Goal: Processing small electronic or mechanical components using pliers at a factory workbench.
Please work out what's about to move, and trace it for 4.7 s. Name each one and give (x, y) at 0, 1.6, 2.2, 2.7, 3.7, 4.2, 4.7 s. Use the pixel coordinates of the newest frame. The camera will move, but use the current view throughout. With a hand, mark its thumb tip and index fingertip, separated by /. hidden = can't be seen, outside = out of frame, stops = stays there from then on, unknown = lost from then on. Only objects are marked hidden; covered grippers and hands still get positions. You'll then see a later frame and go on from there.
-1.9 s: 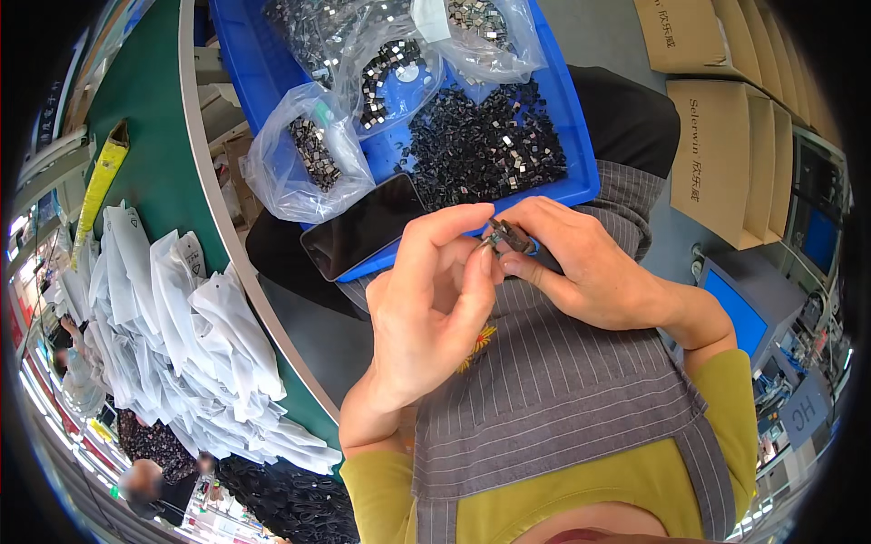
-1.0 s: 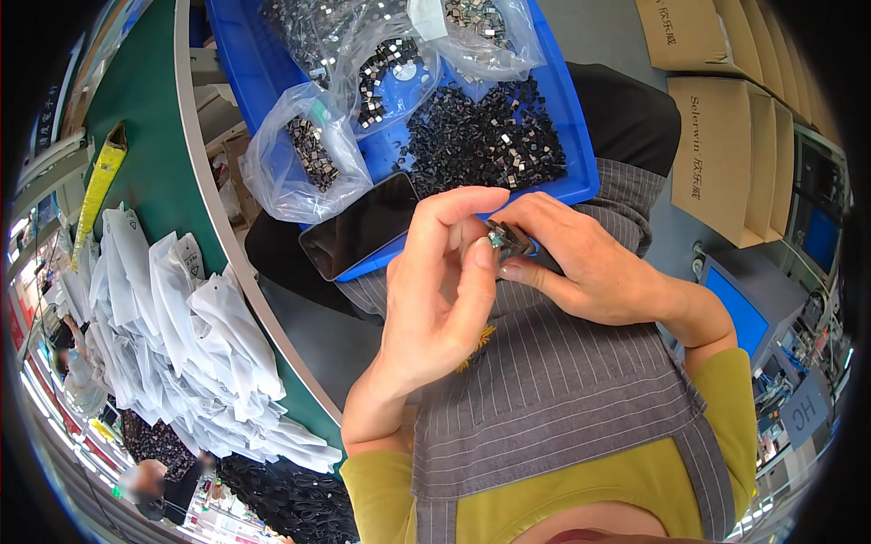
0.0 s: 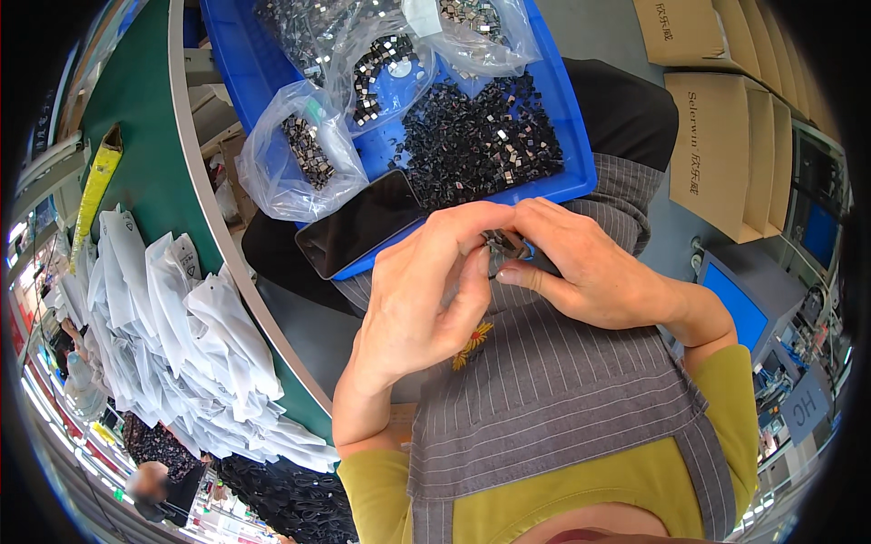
tiny metallic green electronic component: (490, 243) (486, 243) (488, 241) (480, 244) (486, 230) (487, 234) (483, 225)
left hand: (472, 249)/(495, 206) (469, 249)/(481, 203) (489, 243)/(501, 204) (474, 245)/(476, 202) (479, 229)/(488, 192) (476, 238)/(492, 205) (473, 223)/(492, 196)
right hand: (506, 272)/(503, 235) (504, 264)/(509, 235) (510, 259)/(509, 232) (509, 251)/(506, 222) (504, 261)/(502, 228) (507, 265)/(504, 236) (499, 257)/(499, 229)

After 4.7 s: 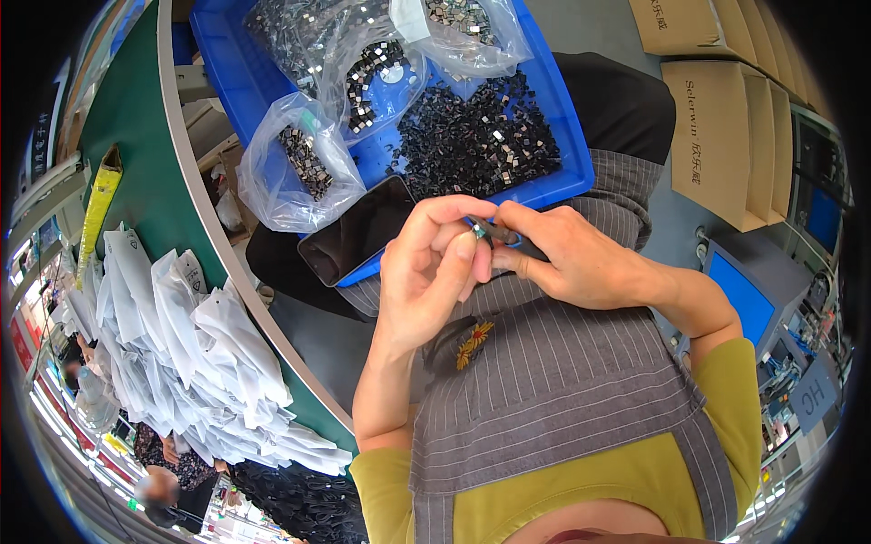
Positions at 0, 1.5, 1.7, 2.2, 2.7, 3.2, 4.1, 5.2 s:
small cutting pliers with black and blue handles: (504, 234) (511, 191) (516, 205) (530, 227) (532, 227) (529, 226) (522, 230) (523, 232)
tiny metallic green electronic component: (478, 231) (467, 216) (468, 209) (475, 237) stops
left hand: (468, 230)/(486, 201) (455, 211)/(457, 180) (458, 217)/(465, 184) (471, 249)/(472, 206) stops
right hand: (497, 261)/(496, 232) (515, 213)/(517, 187) (519, 224)/(518, 199) (565, 216)/(541, 190) (569, 221)/(536, 180) (571, 218)/(538, 178) (566, 215)/(544, 188) (561, 224)/(536, 183)

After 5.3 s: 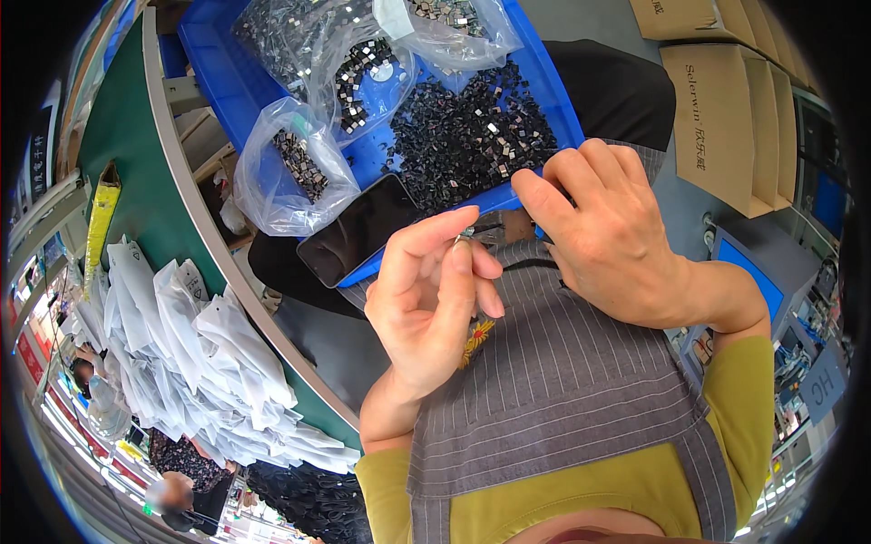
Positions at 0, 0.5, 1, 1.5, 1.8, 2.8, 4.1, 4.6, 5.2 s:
small cutting pliers with black and blue handles: (517, 227) (514, 230) (513, 228) (511, 230) (514, 231) (512, 236) (510, 241) (508, 243) (529, 236)
tiny metallic green electronic component: (465, 234) (463, 240) (460, 241) (461, 236) (465, 234) (467, 237) (468, 249) (467, 247) (475, 248)
left hand: (463, 248)/(465, 205) (462, 251)/(465, 209) (461, 252)/(464, 210) (458, 246)/(466, 208) (454, 245)/(465, 210) (464, 246)/(471, 211) (462, 261)/(456, 230) (462, 257)/(459, 227) (458, 250)/(470, 228)
right hand: (550, 210)/(532, 180) (554, 209)/(529, 178) (550, 205)/(531, 175) (555, 223)/(532, 201) (554, 224)/(526, 194) (547, 249)/(532, 227) (538, 220)/(538, 210) (545, 243)/(533, 226) (567, 231)/(543, 204)

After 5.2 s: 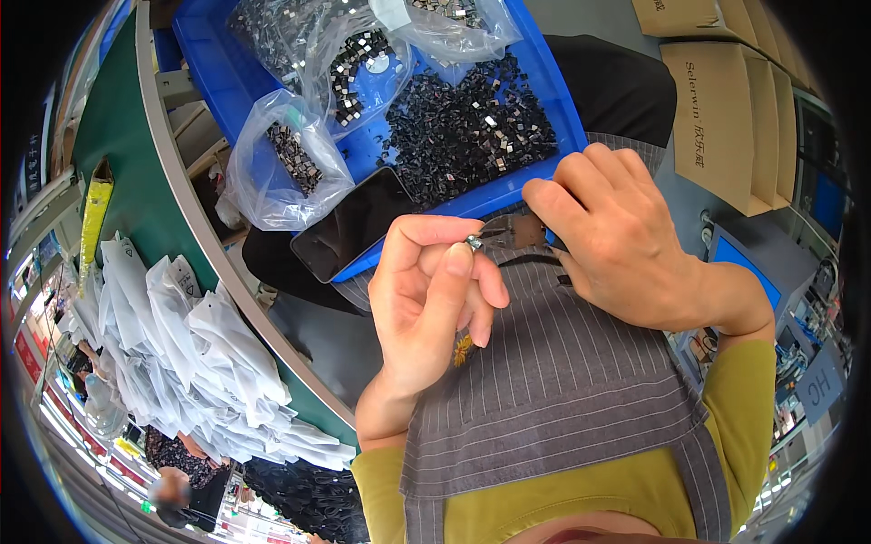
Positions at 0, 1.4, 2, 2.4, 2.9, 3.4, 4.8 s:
small cutting pliers with black and blue handles: (528, 231) (525, 242) (523, 240) (527, 235) (520, 240) (523, 243) (517, 251)
tiny metallic green electronic component: (472, 243) (474, 254) (470, 249) (463, 241) (463, 246) (466, 256) (468, 260)
left hand: (454, 245)/(467, 222) (457, 245)/(479, 225) (456, 241)/(469, 225) (441, 242)/(452, 209) (450, 256)/(450, 221) (449, 263)/(456, 231) (455, 249)/(484, 226)
right hand: (566, 226)/(543, 199) (561, 230)/(535, 197) (566, 215)/(541, 191) (558, 230)/(545, 208) (548, 223)/(543, 211) (557, 247)/(533, 216) (564, 223)/(551, 199)

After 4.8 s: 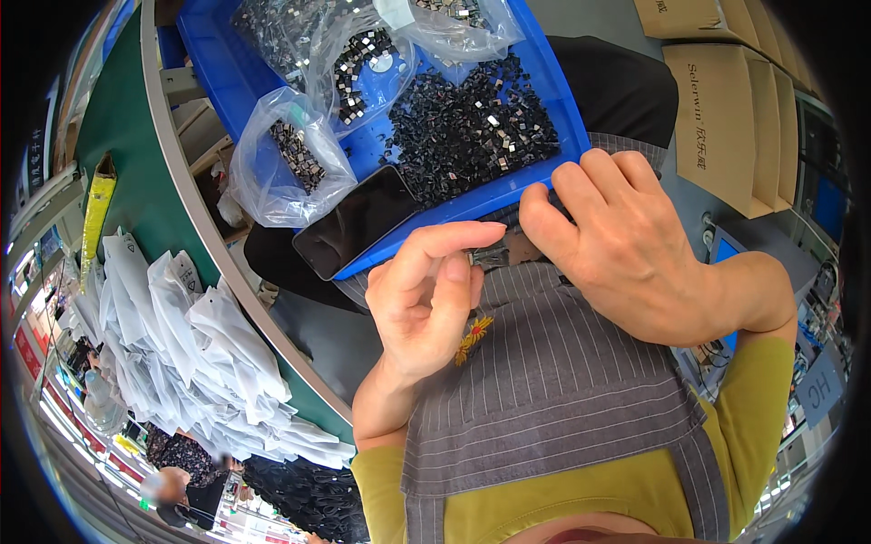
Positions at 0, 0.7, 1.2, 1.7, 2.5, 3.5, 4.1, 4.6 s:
small cutting pliers with black and blue handles: (519, 249) (514, 256) (522, 260) (528, 250) (523, 234) (515, 247) (520, 229) (517, 227)
tiny metallic green electronic component: (470, 257) (469, 262) (475, 270) (476, 257) (466, 242) stops
left hand: (457, 245)/(486, 223) (460, 252)/(496, 233) (451, 263)/(484, 230) (457, 252)/(480, 212) (455, 254)/(459, 205) (457, 253)/(456, 211) (467, 249)/(463, 201) (465, 245)/(463, 201)
right hand: (565, 221)/(552, 197) (558, 237)/(547, 212) (529, 287)/(540, 257) (547, 257)/(531, 229) (561, 231)/(531, 188) (538, 262)/(532, 243) (551, 219)/(544, 210) (545, 214)/(543, 201)

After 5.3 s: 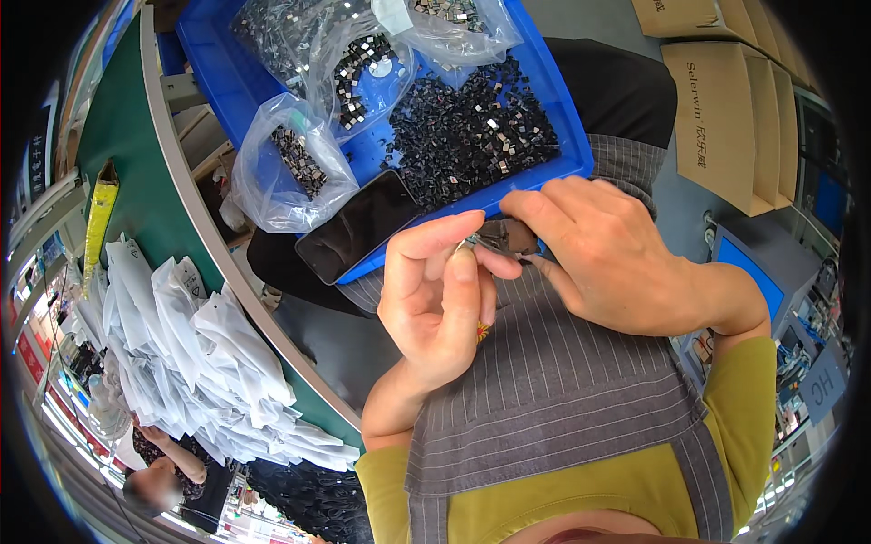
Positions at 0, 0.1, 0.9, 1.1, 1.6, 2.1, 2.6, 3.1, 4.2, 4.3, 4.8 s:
right hand: (538, 241)/(533, 219) (547, 227)/(538, 210) (546, 214)/(520, 173) (544, 213)/(518, 174) (545, 216)/(527, 193) (540, 254)/(516, 221) (551, 220)/(530, 195) (541, 236)/(518, 205) (535, 226)/(521, 208) (537, 233)/(515, 199) (553, 220)/(527, 187)

